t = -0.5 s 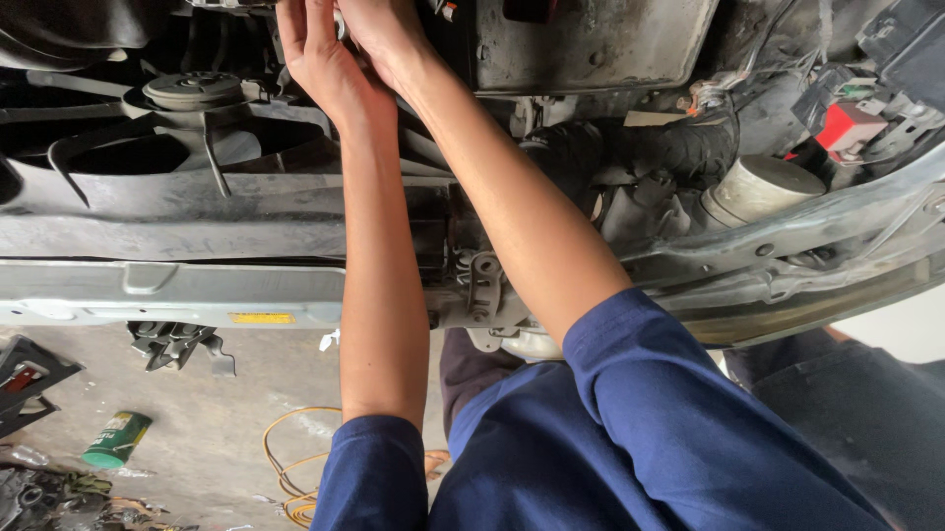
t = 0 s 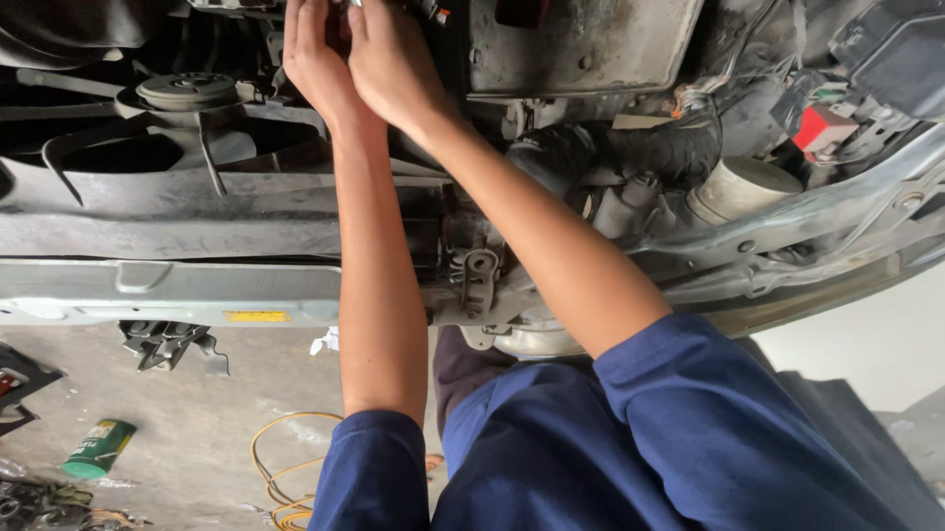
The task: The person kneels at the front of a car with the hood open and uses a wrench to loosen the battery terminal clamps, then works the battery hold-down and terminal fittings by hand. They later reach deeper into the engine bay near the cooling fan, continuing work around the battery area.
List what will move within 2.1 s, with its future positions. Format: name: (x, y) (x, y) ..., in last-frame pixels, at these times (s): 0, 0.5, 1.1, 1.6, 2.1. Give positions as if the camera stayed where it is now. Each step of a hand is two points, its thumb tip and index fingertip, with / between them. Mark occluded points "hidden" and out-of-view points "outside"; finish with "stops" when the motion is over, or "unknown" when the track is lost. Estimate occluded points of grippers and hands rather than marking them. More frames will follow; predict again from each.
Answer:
small metal wrench: (356, 4) (351, 10) (325, 14) (340, 21) (351, 20)
right hand: outside (355, 11)/outside (314, 28)/outside (339, 35)/(320, 16) (354, 10)/(352, 33)

